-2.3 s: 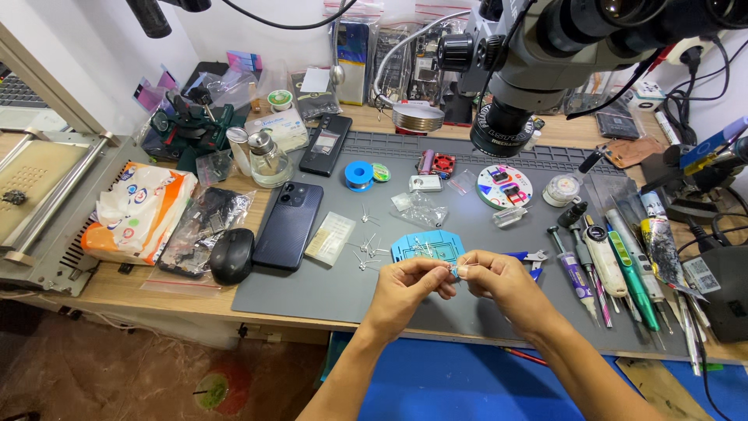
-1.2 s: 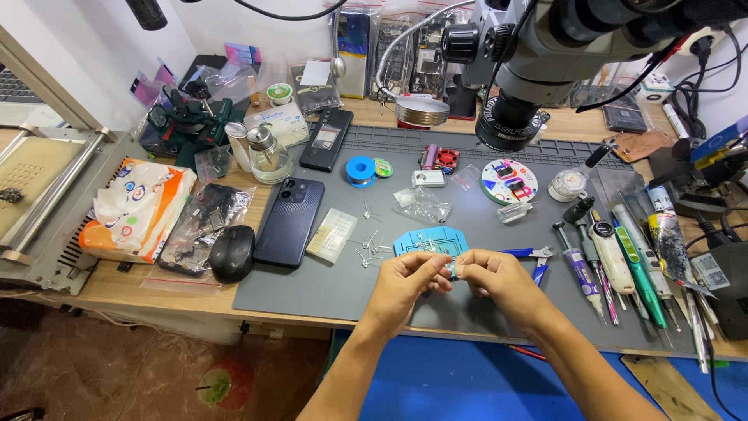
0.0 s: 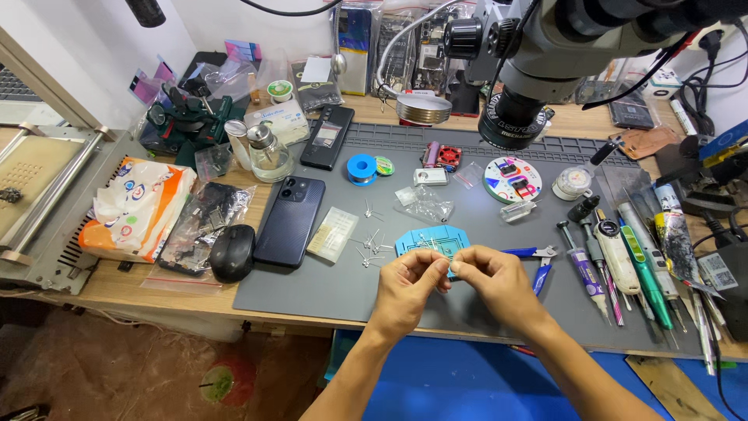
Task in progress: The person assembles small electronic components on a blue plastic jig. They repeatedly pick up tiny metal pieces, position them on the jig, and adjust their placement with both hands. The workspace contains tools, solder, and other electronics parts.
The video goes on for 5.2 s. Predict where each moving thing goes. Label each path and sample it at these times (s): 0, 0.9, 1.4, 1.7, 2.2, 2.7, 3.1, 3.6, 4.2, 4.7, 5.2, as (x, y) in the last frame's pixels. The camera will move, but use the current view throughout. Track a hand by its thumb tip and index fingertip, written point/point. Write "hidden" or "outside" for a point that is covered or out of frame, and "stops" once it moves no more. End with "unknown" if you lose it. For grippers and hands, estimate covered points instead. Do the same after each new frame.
small clear LED with wire legs: (450, 264) (447, 261) (441, 256) (449, 261) (445, 258) (449, 255) (453, 260) (451, 252) (456, 263) (415, 242) (366, 223)
left hand: (447, 261)/(448, 260) (442, 258)/(444, 258) (435, 253)/(436, 260) (440, 257)/(441, 265) (438, 253)/(440, 255) (442, 255)/(445, 255) (448, 259)/(449, 259) (434, 249)/(448, 241) (449, 265)/(452, 260) (412, 246)/(415, 240) (363, 230)/(362, 218)
right hand: (452, 263)/(452, 274) (450, 262)/(454, 261) (463, 259)/(463, 248) (460, 261)/(455, 260) (453, 259)/(451, 259) (454, 264)/(458, 257) (460, 265)/(462, 266) (466, 258)/(464, 260) (462, 265)/(463, 270) (459, 259)/(461, 246) (460, 248)/(459, 243)

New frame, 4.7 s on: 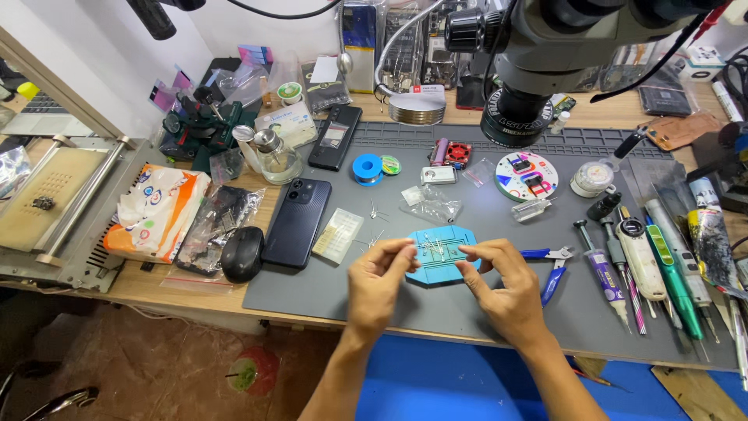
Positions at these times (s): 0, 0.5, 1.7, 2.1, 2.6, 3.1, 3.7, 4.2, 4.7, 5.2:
small clear LED with wire legs: (415, 244) (366, 225) hidden hidden hidden hidden hidden hidden hidden hidden
small clear LED with wire legs: hidden hidden hidden hidden (480, 301) (452, 276) (423, 249) (408, 241) (428, 247) (428, 253)
left hand: (412, 248)/(416, 242) (362, 233)/(361, 220) (443, 254)/(437, 250) (432, 233)/(436, 229) (440, 240)/(443, 240) (491, 330)/(478, 323) (420, 254)/(418, 249) (396, 242)/(399, 234) (420, 252)/(421, 245) (428, 258)/(428, 253)
right hand: (459, 262)/(461, 249) (462, 250)/(462, 245) (480, 238)/(475, 232) (483, 244)/(487, 237) (490, 246)/(476, 238) (527, 245)/(517, 239) (500, 273)/(502, 264) (433, 246)/(435, 245) (432, 239)/(429, 236) (433, 250)/(431, 252)

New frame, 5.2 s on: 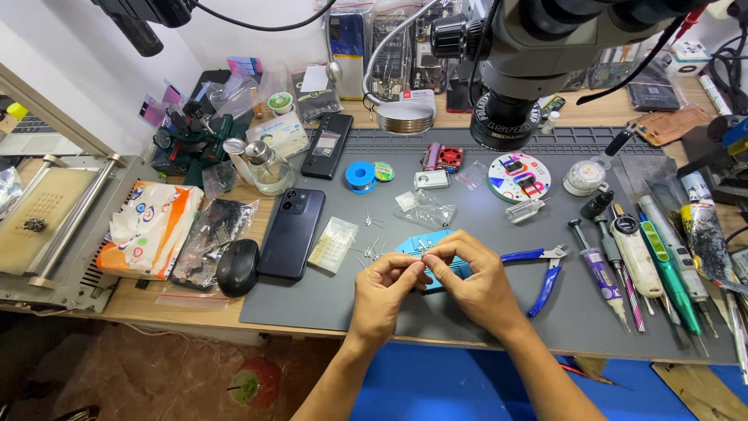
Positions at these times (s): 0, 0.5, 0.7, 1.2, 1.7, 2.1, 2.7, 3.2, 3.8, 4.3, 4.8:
left hand: (422, 265)/(422, 260) (418, 264)/(418, 263) (422, 267)/(421, 261) (411, 258)/(416, 272) (409, 259)/(407, 255) (407, 261)/(401, 256) (413, 268)/(406, 269) (401, 258)/(395, 257) (402, 256)/(395, 256) (400, 255)/(394, 255) (427, 268)/(427, 258)
right hand: (426, 258)/(424, 259) (429, 257)/(431, 265) (427, 261)/(428, 266) (424, 272)/(427, 268) (434, 260)/(425, 254) (417, 275)/(414, 254) (429, 260)/(427, 267) (428, 259)/(418, 255) (420, 265)/(413, 265) (424, 260)/(414, 268) (436, 252)/(433, 249)

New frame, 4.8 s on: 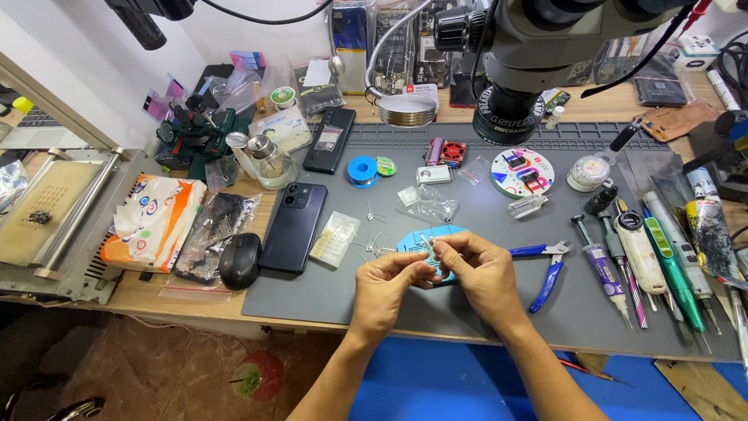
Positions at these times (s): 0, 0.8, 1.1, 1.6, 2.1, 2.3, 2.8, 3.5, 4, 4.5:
small clear LED with wire legs: (431, 254) (437, 267) (438, 262) (438, 263) (429, 255) (417, 250) (410, 246) (419, 257) (421, 260) (429, 261)
left hand: (428, 262)/(429, 252) (435, 271)/(438, 260) (428, 262)/(439, 258) (428, 265)/(438, 260) (419, 259)/(424, 252) (407, 252)/(409, 246) (398, 248)/(402, 244) (415, 258)/(415, 253) (416, 261)/(418, 256) (423, 264)/(425, 259)
right hand: (438, 246)/(435, 244) (435, 251)/(431, 256) (450, 239)/(443, 247) (447, 240)/(440, 248) (438, 246)/(435, 248) (426, 256)/(423, 256) (433, 252)/(430, 248) (419, 262)/(415, 262) (419, 268)/(424, 251) (436, 252)/(438, 251)

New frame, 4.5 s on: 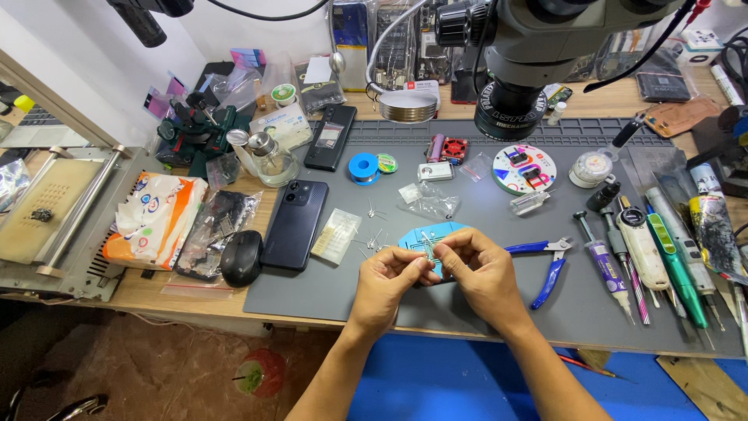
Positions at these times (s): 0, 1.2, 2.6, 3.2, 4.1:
left hand: (424, 260)/(426, 255) (429, 259)/(427, 247) (420, 253)/(423, 247) (413, 249)/(416, 249) (412, 248)/(417, 249)

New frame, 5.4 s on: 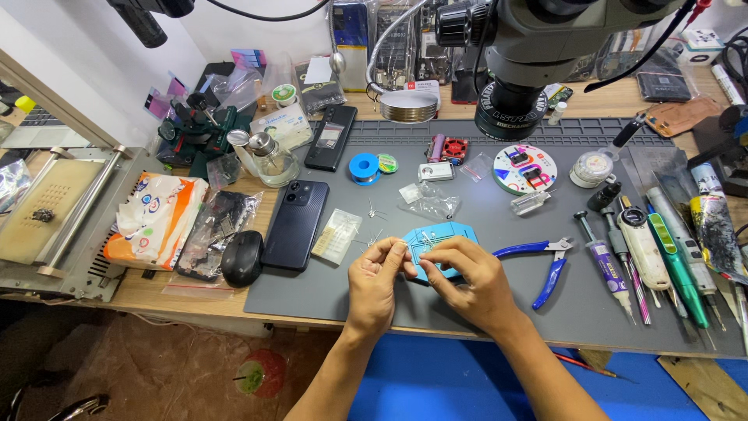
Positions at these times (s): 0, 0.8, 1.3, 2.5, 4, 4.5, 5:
small clear LED with wire legs: (410, 250) (405, 244) (404, 247) (421, 255) (418, 257) (427, 258) (424, 257)
left hand: (403, 244)/(407, 244) (392, 240)/(397, 239) (394, 240)/(399, 241) (418, 255)/(421, 254) (413, 255)/(417, 250) (422, 260)/(425, 255) (418, 256)/(422, 259)

